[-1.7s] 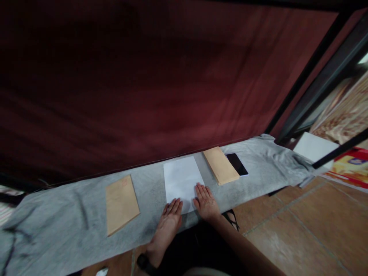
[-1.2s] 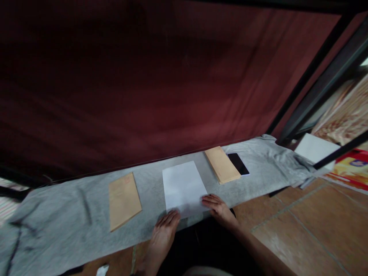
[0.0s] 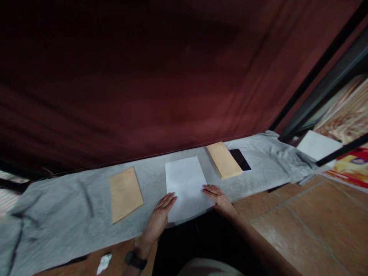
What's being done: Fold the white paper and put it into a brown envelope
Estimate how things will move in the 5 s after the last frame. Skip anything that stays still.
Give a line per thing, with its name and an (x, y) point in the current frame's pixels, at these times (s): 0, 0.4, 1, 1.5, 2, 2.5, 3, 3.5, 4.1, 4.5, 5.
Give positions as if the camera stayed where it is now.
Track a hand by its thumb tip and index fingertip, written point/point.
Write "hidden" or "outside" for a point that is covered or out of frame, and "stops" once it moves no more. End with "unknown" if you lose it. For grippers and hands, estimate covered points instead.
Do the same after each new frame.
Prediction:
white sheet of paper: (186, 187) (187, 187) (185, 186) (185, 185) (186, 185) (187, 178) (186, 178) (185, 176) (186, 177) stops
left hand: (160, 216)/(177, 199) (197, 183)/(195, 173) (166, 169)/(160, 164) (170, 173)/(166, 167) (181, 213)/(192, 200) (178, 205)/(188, 191) (178, 206)/(188, 193) (194, 190)/(194, 179) (175, 193)/(171, 182) (184, 204)/(181, 189) (186, 208)/(181, 189)
right hand: (213, 202)/(202, 193) (210, 205)/(201, 192) (211, 207)/(201, 191) (209, 207)/(200, 191) (208, 207)/(200, 190) (214, 188)/(208, 177) (189, 198)/(187, 188) (193, 196)/(191, 186) (194, 196)/(191, 185) (184, 183)/(182, 174) (195, 174)/(196, 165)

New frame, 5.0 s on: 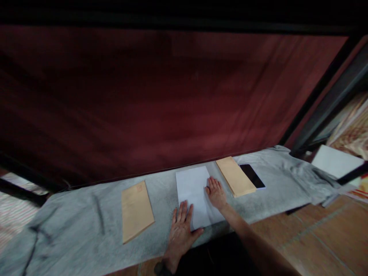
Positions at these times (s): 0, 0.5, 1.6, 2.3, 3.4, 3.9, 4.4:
white sheet of paper: (196, 195) (196, 194) (197, 195) (197, 200) (198, 195) (197, 188) (194, 186)
left hand: (199, 229)/(193, 206) (197, 228)/(196, 214) (179, 228)/(189, 215) (175, 234)/(190, 218) (184, 217)/(184, 214) (181, 200)/(181, 203) (179, 194)/(180, 200)
right hand: (207, 189)/(207, 180) (203, 213)/(199, 201) (222, 213)/(215, 206) (220, 215)/(213, 208) (219, 205)/(217, 207) (214, 188)/(214, 190) (211, 182)/(213, 182)

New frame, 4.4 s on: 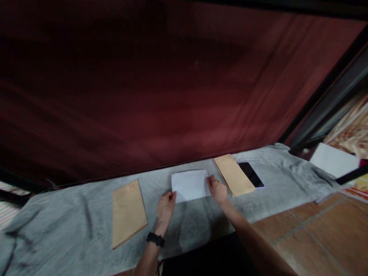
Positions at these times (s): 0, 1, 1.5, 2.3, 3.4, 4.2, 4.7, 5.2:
white sheet of paper: (191, 186) (194, 193) stops
left hand: (174, 194)/(175, 200) (176, 198)/(176, 203) (192, 195)/(190, 187) (184, 196)/(186, 184) (202, 194)/(197, 183) (189, 200)/(183, 189) stops
right hand: (208, 181)/(210, 181) (195, 198)/(194, 188) (195, 202)/(194, 190) (184, 186)/(185, 179) (207, 192)/(208, 181) (206, 193)/(209, 181) (192, 203)/(192, 191) (200, 206)/(202, 191)

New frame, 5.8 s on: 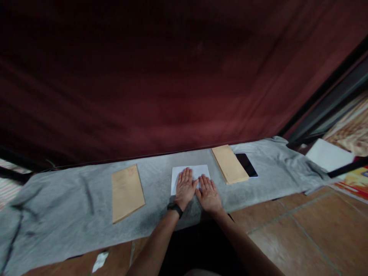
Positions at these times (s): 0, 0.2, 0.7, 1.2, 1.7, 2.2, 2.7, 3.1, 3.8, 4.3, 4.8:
left hand: (196, 180)/(191, 170) (187, 179)/(182, 170) (180, 182)/(176, 172) (180, 181)/(176, 172) (181, 181)/(177, 171) (190, 180)/(187, 170) (188, 181)/(182, 171) (186, 189)/(182, 178) (183, 198)/(175, 185) stops
right hand: (198, 190)/(200, 178) (197, 190)/(201, 177) (189, 181)/(192, 172) (202, 174)/(206, 165) (194, 188)/(196, 176) (201, 189)/(204, 178) (201, 189)/(205, 177) (201, 189)/(205, 177) (201, 189)/(205, 177) (192, 195)/(193, 183) (199, 199)/(203, 186)

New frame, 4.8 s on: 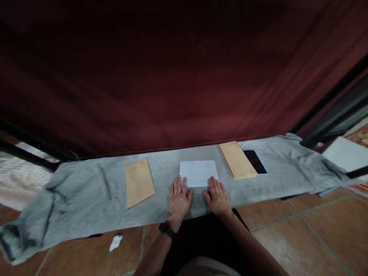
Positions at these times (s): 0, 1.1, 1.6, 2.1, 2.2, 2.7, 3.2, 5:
left hand: (190, 191)/(185, 179) (203, 198)/(201, 183) (203, 198)/(201, 184) (204, 199)/(203, 184) (204, 198)/(202, 184) (204, 187)/(200, 178) stops
right hand: (205, 193)/(209, 180) (214, 190)/(217, 179) (214, 180)/(217, 179) (215, 180)/(216, 183) (215, 180)/(216, 184) (210, 179)/(214, 184) (209, 180)/(211, 184) unknown

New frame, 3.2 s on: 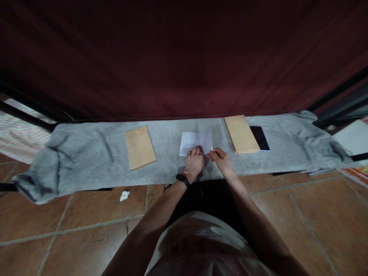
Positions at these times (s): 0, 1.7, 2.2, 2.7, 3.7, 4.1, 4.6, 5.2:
left hand: (201, 156)/(201, 152) (201, 158)/(200, 150) (201, 157)/(200, 150) (204, 158)/(204, 152) (199, 148)/(195, 138) (188, 149)/(184, 140) (207, 156)/(207, 145) (204, 159)/(203, 147)

